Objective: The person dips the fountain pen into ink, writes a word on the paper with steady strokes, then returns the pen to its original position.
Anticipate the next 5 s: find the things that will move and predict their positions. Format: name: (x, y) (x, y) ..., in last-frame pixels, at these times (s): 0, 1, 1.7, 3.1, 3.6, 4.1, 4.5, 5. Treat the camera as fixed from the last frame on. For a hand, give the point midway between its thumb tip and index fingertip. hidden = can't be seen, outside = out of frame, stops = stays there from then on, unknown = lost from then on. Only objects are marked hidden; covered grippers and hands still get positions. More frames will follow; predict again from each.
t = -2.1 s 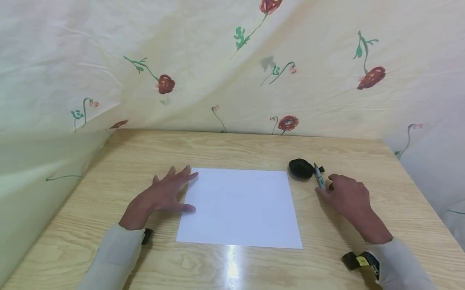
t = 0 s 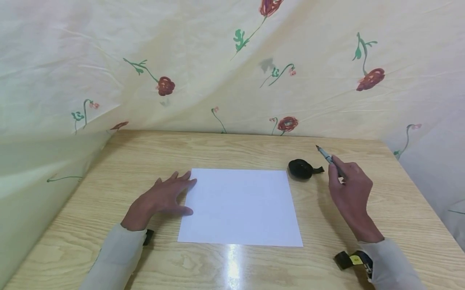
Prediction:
grey-green pen with dark tip: (330, 160) (341, 172) (337, 180) (320, 176) (315, 174) (312, 174) (314, 172) (316, 170)
right hand: (341, 161) (346, 164) (337, 170) (317, 171) (312, 170) (310, 171) (310, 170) (311, 166)

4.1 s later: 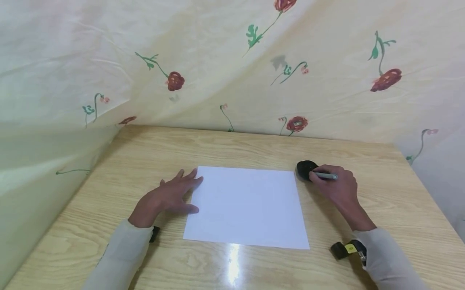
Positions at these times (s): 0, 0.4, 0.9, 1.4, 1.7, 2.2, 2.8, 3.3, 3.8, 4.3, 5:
grey-green pen with dark tip: (322, 175) (324, 174) (326, 171) (319, 170) (314, 168) (287, 169) (262, 174) (243, 175) (225, 176) stops
right hand: (320, 172) (320, 171) (321, 167) (314, 164) (308, 163) (283, 164) (257, 170) (238, 172) (223, 175) (222, 178) (223, 179)

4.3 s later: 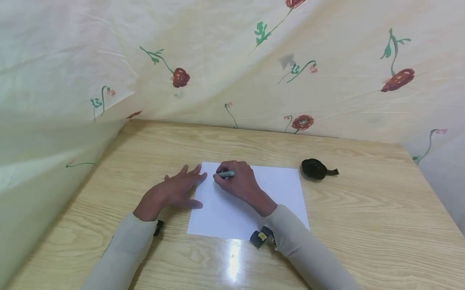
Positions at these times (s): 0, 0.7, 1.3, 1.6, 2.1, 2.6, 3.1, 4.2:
grey-green pen with dark tip: (225, 174) (225, 174) (226, 175) (228, 175) (231, 176) (234, 177) (239, 178) (247, 177)
right hand: (224, 176) (225, 177) (226, 177) (227, 177) (230, 178) (233, 179) (238, 180) (244, 179)

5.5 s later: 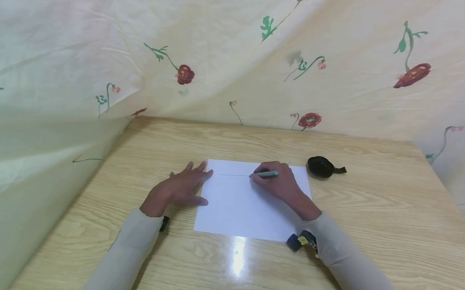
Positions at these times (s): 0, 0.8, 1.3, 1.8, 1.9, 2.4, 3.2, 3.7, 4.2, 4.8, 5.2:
grey-green pen with dark tip: (264, 174) (273, 177) (280, 178) (289, 180) (292, 181) (301, 181) (303, 181) (303, 180) (292, 175) (265, 168) (263, 167)
right hand: (260, 176) (269, 178) (276, 180) (284, 182) (286, 182) (296, 183) (298, 183) (297, 180) (286, 175) (262, 169) (260, 167)

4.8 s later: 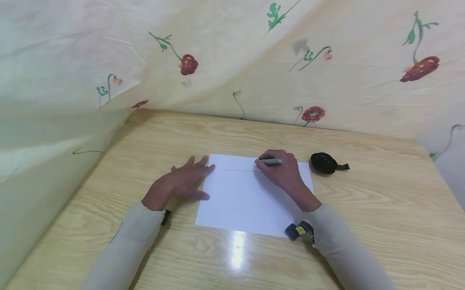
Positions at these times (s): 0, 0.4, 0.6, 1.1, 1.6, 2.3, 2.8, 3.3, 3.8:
grey-green pen with dark tip: (269, 161) (266, 160) (266, 159) (266, 159) (267, 159) (266, 162) (264, 168) (261, 174) (258, 180)
right hand: (265, 162) (263, 160) (263, 160) (264, 160) (265, 160) (264, 162) (263, 168) (261, 174) (257, 180)

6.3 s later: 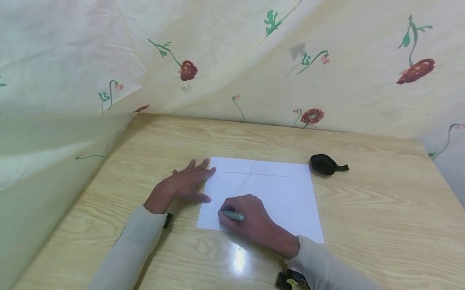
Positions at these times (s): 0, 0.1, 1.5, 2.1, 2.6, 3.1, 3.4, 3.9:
grey-green pen with dark tip: (232, 214) (232, 215) (228, 219) (256, 182) (265, 176) (265, 177) (265, 177) (265, 180)
right hand: (229, 214) (229, 214) (222, 219) (251, 180) (261, 174) (261, 175) stops

